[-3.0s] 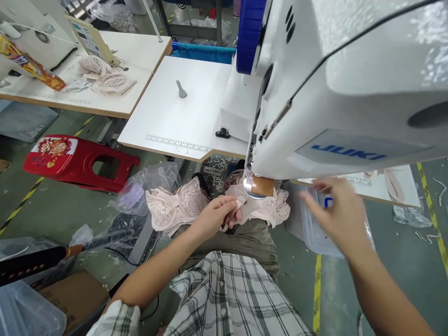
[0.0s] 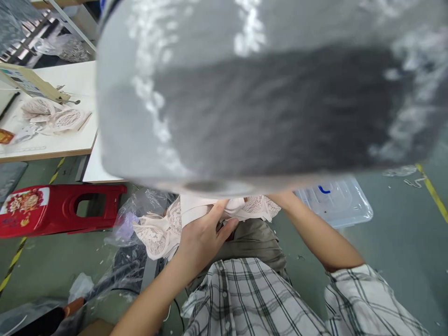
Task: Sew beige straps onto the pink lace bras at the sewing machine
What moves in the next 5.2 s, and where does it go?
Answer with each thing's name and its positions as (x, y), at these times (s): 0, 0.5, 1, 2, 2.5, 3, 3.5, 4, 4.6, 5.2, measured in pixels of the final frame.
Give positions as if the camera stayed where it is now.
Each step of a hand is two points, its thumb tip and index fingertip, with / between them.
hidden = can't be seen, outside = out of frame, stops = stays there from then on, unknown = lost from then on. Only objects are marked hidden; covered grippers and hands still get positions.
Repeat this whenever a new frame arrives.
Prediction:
pink lace bra: (214, 207) (206, 206) (210, 208) (252, 223) (252, 228) (247, 229) (244, 244) (303, 200) (251, 202) (238, 205)
left hand: (229, 218)/(225, 193) (229, 220)/(219, 196) (237, 226)/(225, 194) (275, 291)/(265, 239) (252, 245)/(254, 250) (245, 250)/(249, 260) unknown

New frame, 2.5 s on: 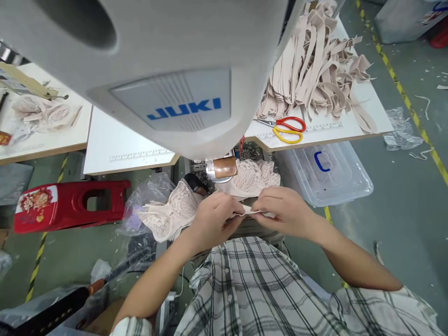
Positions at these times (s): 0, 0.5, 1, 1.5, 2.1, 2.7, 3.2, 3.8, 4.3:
pink lace bra: (245, 201) (239, 201) (238, 216) (297, 174) (248, 182) (235, 186) (229, 189) (255, 172) (255, 172)
pink lace bra: (170, 213) (170, 213) (170, 213) (170, 213) (170, 213) (170, 213) (163, 221) (276, 242) (264, 209)
left hand: (242, 211)/(243, 215) (235, 215)/(238, 223) unknown
right hand: (253, 210)/(256, 215) (251, 212)/(249, 219) (243, 208)/(238, 213) unknown

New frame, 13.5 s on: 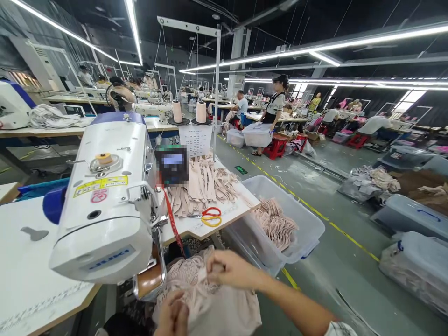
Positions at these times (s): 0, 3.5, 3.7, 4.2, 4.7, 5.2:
pink lace bra: (214, 306) hidden hidden hidden (170, 331) (164, 331)
beige strap: (202, 275) hidden hidden hidden hidden (159, 299)

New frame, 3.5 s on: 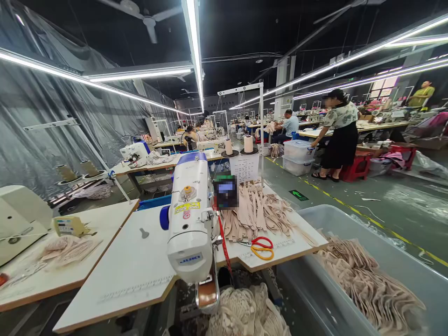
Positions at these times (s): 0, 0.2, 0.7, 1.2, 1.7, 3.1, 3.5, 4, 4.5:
pink lace bra: hidden hidden hidden outside outside (218, 335) (215, 328) (212, 330) (221, 313)
beige strap: hidden hidden hidden hidden (215, 315) (205, 297) (209, 292) (214, 296) hidden

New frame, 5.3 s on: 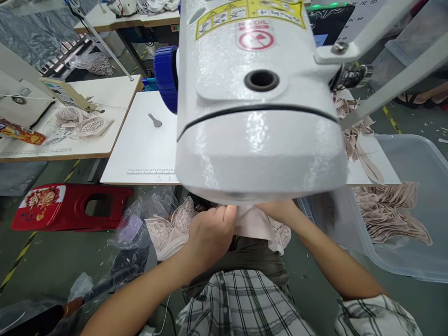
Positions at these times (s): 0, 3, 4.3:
pink lace bra: (256, 224) (249, 239) (226, 255)
red and yellow scissors: hidden (301, 172) (246, 246)
left hand: (226, 212)/(233, 209) (232, 229)/(230, 236) (220, 226)/(222, 238)
right hand: (244, 191)/(235, 187) (313, 171)/(307, 166) (247, 254)/(243, 238)

